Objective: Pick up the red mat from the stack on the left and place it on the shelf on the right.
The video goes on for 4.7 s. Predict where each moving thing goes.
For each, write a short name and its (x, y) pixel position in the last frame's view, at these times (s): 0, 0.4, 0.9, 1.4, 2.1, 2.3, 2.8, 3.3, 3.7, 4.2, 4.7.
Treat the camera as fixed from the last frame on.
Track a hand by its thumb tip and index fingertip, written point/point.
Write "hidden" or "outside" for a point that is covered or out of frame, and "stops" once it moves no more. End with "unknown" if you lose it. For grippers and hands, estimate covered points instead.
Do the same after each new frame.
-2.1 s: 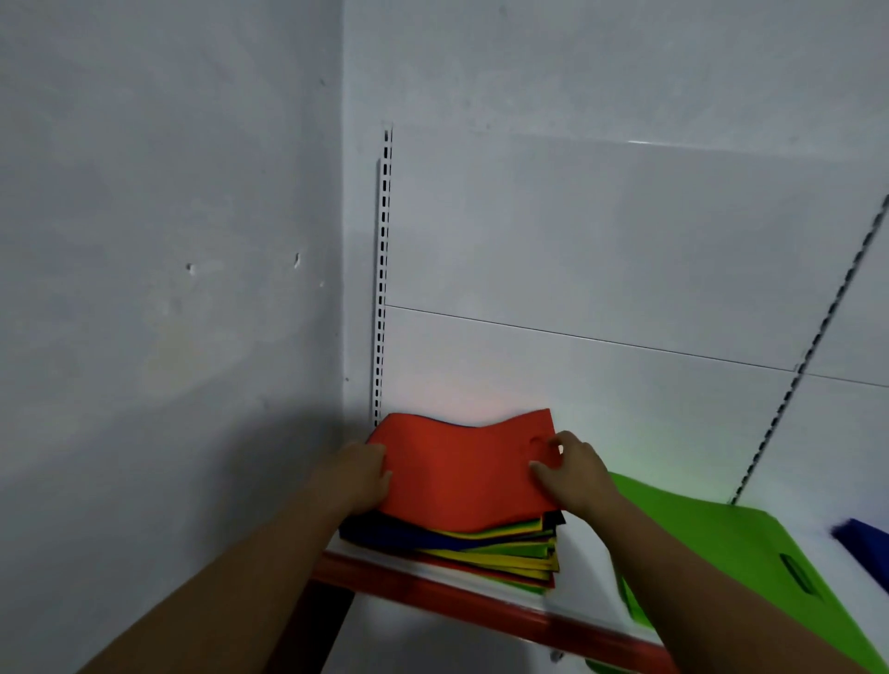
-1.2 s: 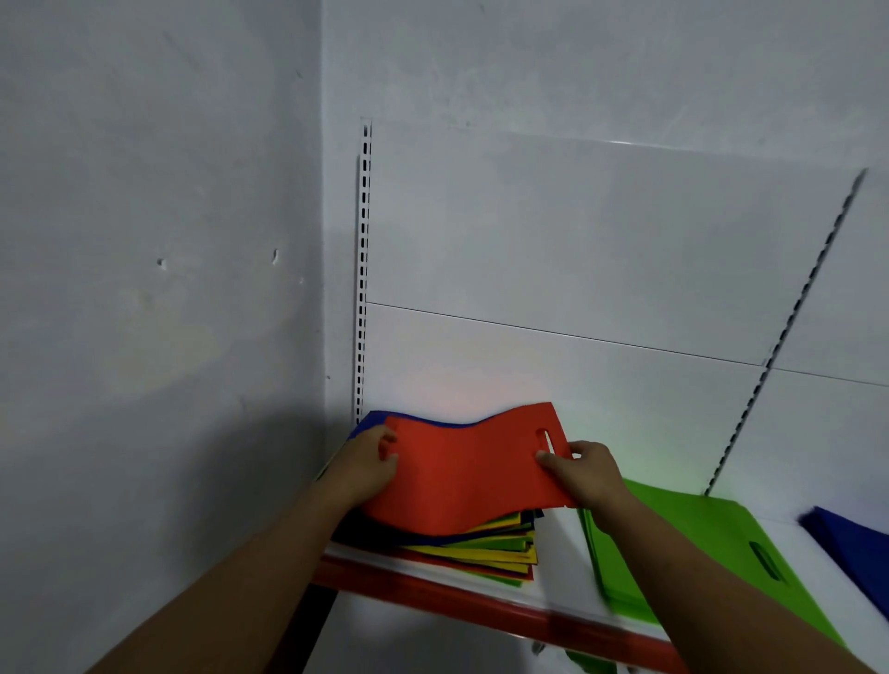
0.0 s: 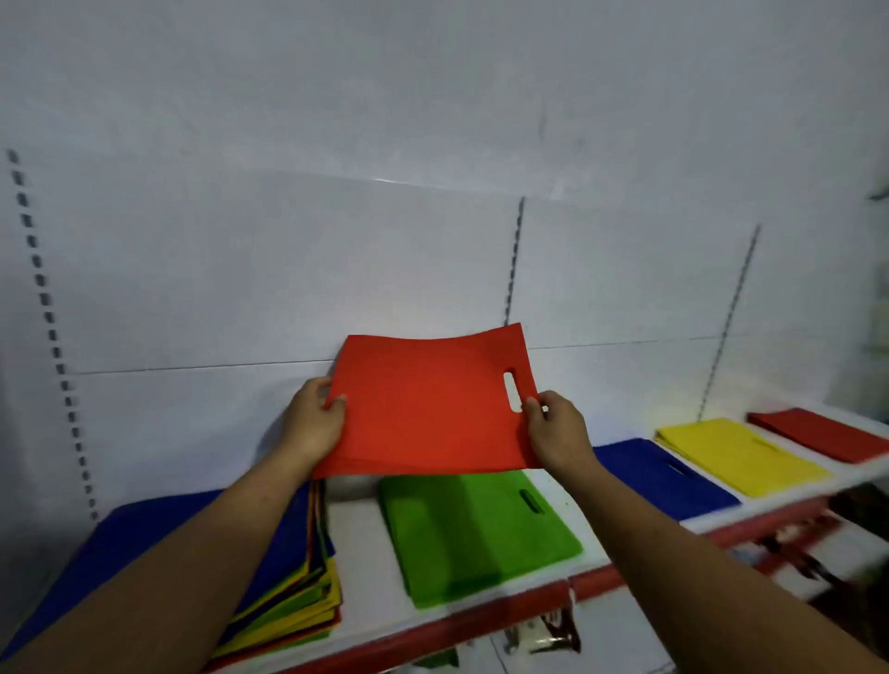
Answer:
red mat with handle slot: (428, 404) (789, 451) outside outside outside outside outside (879, 444) (881, 443) outside outside
left hand: (342, 394)/(335, 382) (664, 421)/(658, 419) outside outside outside (874, 391)/(875, 391) (847, 435)/(838, 443) (825, 447)/(825, 451) (830, 442)/(812, 448) (872, 371)/(845, 366) (826, 396)/(790, 379)
right hand: (532, 398)/(525, 411) outside outside outside outside outside outside outside/(886, 438) outside outside (845, 380)/(820, 374)

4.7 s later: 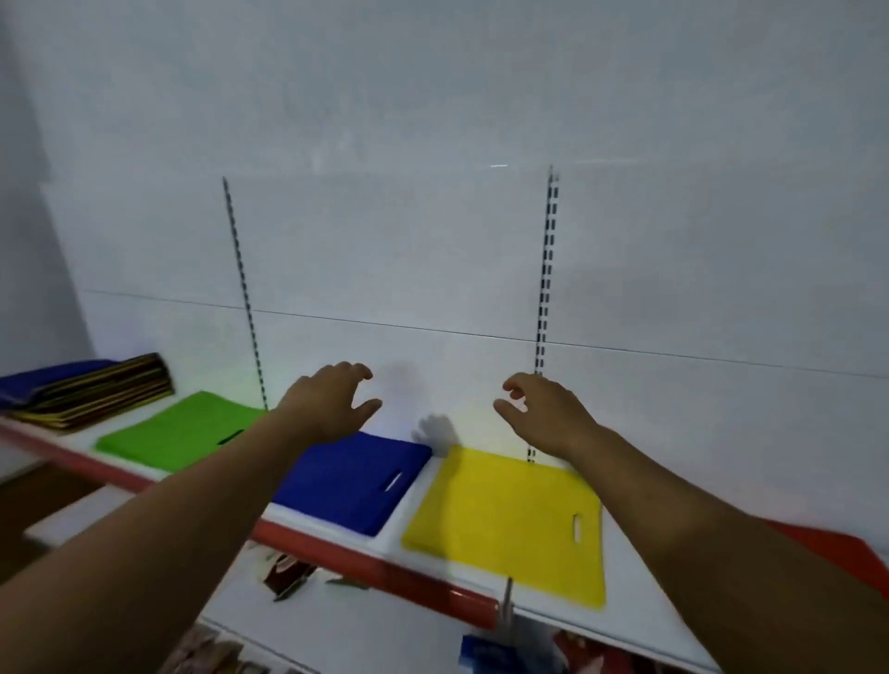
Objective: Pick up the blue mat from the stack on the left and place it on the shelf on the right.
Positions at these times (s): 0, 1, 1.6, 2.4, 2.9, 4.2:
left hand: (380, 401)/(369, 372) outside outside outside (4, 382)/(17, 376) (12, 382)/(19, 382)
right hand: (496, 401)/(505, 389) outside outside (58, 371)/(85, 360) (70, 370)/(74, 380) (79, 372)/(72, 380)

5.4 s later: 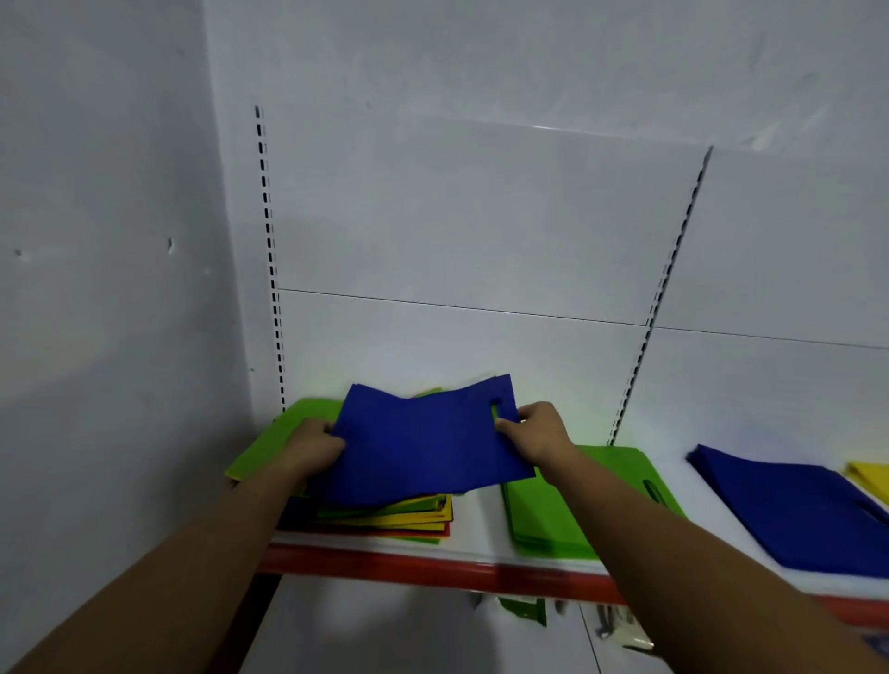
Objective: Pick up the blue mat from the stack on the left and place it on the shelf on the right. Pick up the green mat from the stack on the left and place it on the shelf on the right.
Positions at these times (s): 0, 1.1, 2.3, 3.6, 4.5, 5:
blue mat with handle slot: (420, 443) (455, 404) (850, 487) (805, 512) stops
green mat with handle slot: (285, 438) (285, 438) (285, 438) (285, 438) (382, 452) (381, 450)
left hand: (333, 449)/(346, 447) (363, 406)/(377, 402) (754, 472)/(768, 474) (766, 416)/(759, 432) (371, 449)/(353, 437) (324, 453)/(284, 424)
right hand: (498, 423)/(501, 434) (543, 402)/(538, 407) outside (878, 446)/(870, 454) (477, 425)/(479, 430) (455, 427)/(479, 423)

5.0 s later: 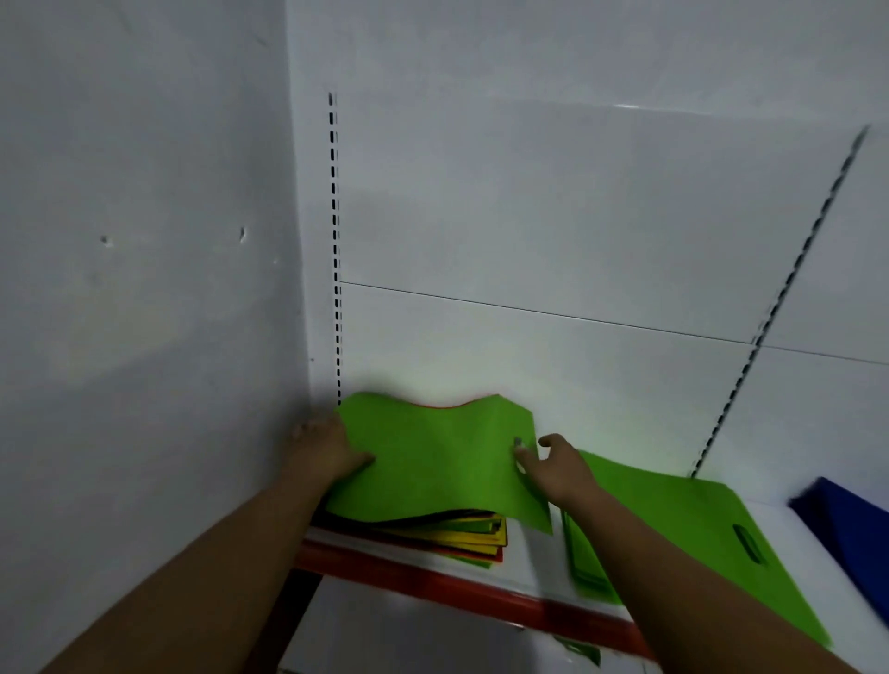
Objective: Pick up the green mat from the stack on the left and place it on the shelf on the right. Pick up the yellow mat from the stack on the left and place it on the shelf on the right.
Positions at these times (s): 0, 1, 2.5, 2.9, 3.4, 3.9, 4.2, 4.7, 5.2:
green mat with handle slot: (435, 459) (425, 459) (456, 393) (629, 439) (655, 537) (652, 537) (663, 539) (689, 551) (689, 551)
yellow mat with handle slot: hidden (396, 462) (396, 462) (396, 462) (396, 462) (396, 462) (396, 462) (396, 462) (420, 456)
left hand: (376, 454)/(339, 418) (357, 448)/(335, 444) (368, 373)/(366, 377) (524, 402)/(522, 412) (568, 503)/(569, 514) (562, 500)/(552, 496) (586, 494)/(544, 489) (525, 354)/(514, 371) (352, 447)/(340, 430)
right hand: (516, 442)/(541, 439) (500, 430)/(508, 446) (569, 384)/(566, 398) (762, 452)/(753, 469) (768, 550)/(765, 556) (764, 542)/(764, 549) (760, 542)/(775, 547) (670, 420)/(675, 435) (497, 433)/(525, 445)

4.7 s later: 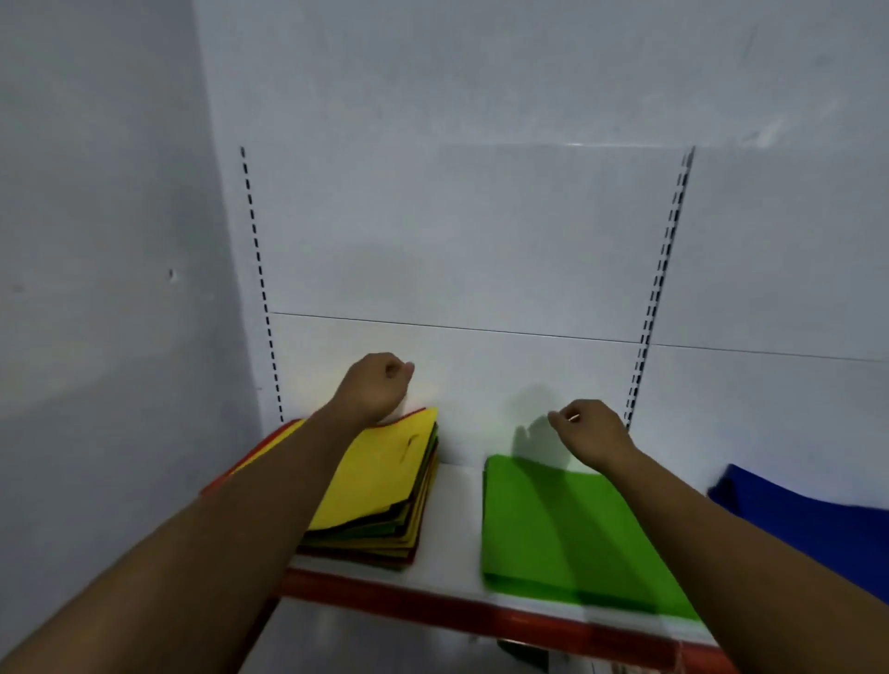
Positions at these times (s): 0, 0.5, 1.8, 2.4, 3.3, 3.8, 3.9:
yellow mat with handle slot: (368, 470) (323, 468) (329, 430) (644, 439) outside outside outside
left hand: (410, 364)/(405, 381) (264, 466)/(257, 451) (257, 426)/(264, 424) (539, 407)/(541, 398) outside outside outside
right hand: (548, 414)/(556, 428) (392, 440)/(426, 450) (434, 430)/(437, 449) (832, 480)/(817, 506) unknown

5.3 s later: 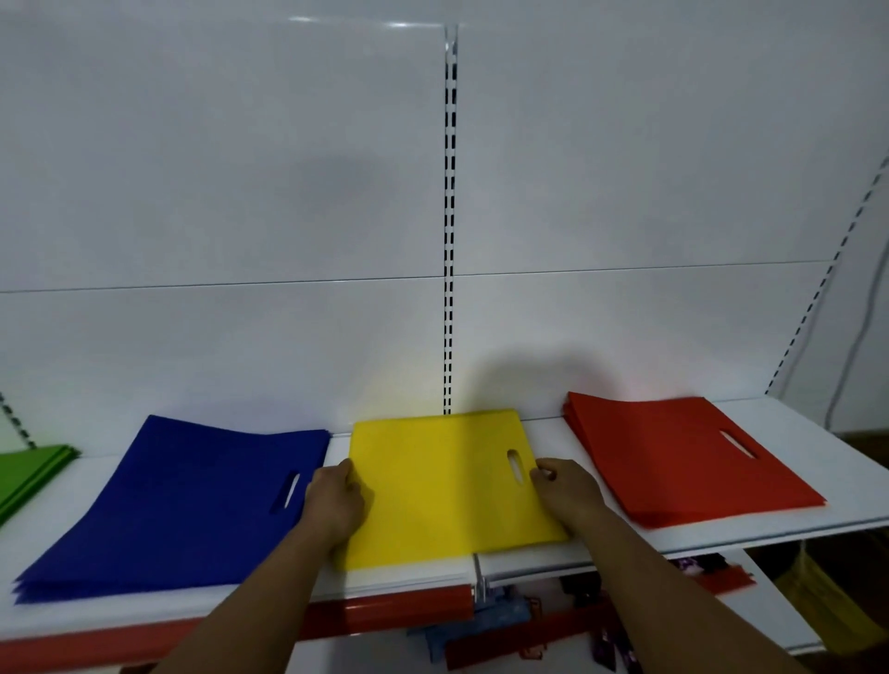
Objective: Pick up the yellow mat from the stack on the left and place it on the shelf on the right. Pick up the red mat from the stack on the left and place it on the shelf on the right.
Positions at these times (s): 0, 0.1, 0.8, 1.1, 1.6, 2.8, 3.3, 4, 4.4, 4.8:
left hand: (349, 487)/(350, 484) (360, 486)/(353, 482) (17, 431)/(6, 425) outside unknown
right hand: (536, 469)/(535, 474) (530, 468)/(541, 473) (237, 401)/(261, 386) outside outside outside outside outside outside outside

